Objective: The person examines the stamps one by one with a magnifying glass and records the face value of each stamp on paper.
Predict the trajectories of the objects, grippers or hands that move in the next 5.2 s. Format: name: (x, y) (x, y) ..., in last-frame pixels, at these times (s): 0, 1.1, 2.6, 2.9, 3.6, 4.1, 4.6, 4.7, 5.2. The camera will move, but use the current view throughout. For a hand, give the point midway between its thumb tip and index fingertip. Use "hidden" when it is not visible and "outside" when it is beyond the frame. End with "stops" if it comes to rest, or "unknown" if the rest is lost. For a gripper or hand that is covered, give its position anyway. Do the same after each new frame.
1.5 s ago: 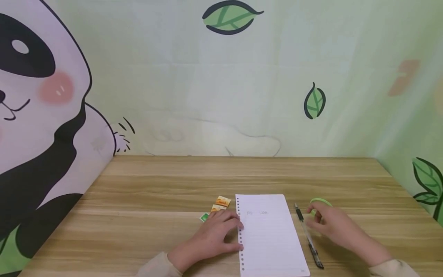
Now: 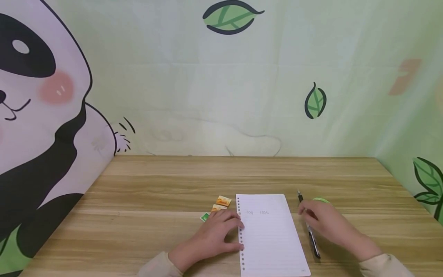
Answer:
black and clear pen: (309, 227) (300, 207) (299, 204) (302, 207) (306, 208) stops
right hand: (292, 208) (289, 198) (268, 198) (268, 200) (270, 202) (272, 203) stops

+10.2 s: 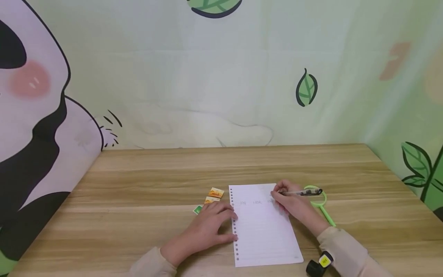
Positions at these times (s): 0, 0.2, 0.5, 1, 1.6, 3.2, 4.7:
black and clear pen: (296, 193) (295, 194) (299, 190) (306, 189) (299, 197) (304, 210) (296, 220)
right hand: (266, 189) (266, 189) (268, 187) (273, 186) (282, 187) (288, 179) (277, 194)

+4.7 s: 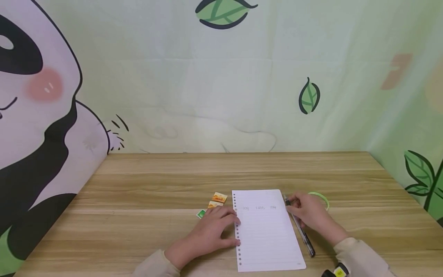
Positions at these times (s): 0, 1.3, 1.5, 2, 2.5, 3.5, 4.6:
green magnifying glass: (324, 209) (324, 209) (324, 209) (326, 215) (321, 213) (306, 193) (248, 191)
right hand: (280, 199) (309, 196) (315, 203) (319, 215) (321, 218) (313, 197) (258, 192)

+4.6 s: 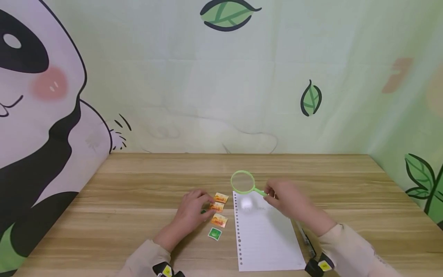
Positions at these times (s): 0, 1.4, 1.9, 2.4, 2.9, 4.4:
green magnifying glass: (253, 189) (231, 210) (231, 210) (232, 209) (243, 200) (320, 207)
left hand: (213, 202) (211, 201) (211, 202) (211, 202) (213, 202) (236, 220)
right hand: (260, 193) (241, 207) (242, 207) (243, 206) (253, 201) (315, 215)

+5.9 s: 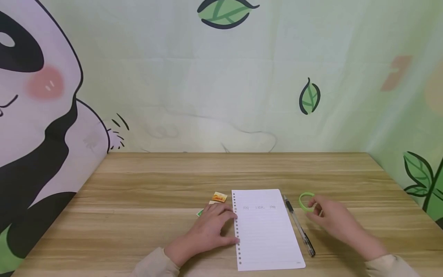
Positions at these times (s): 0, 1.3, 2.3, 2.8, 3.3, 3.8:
black and clear pen: (299, 225) (298, 225) (296, 220) (284, 213) (281, 207) (292, 200)
right hand: (297, 206) (280, 208) (281, 204) (278, 199) (273, 198) (268, 193)

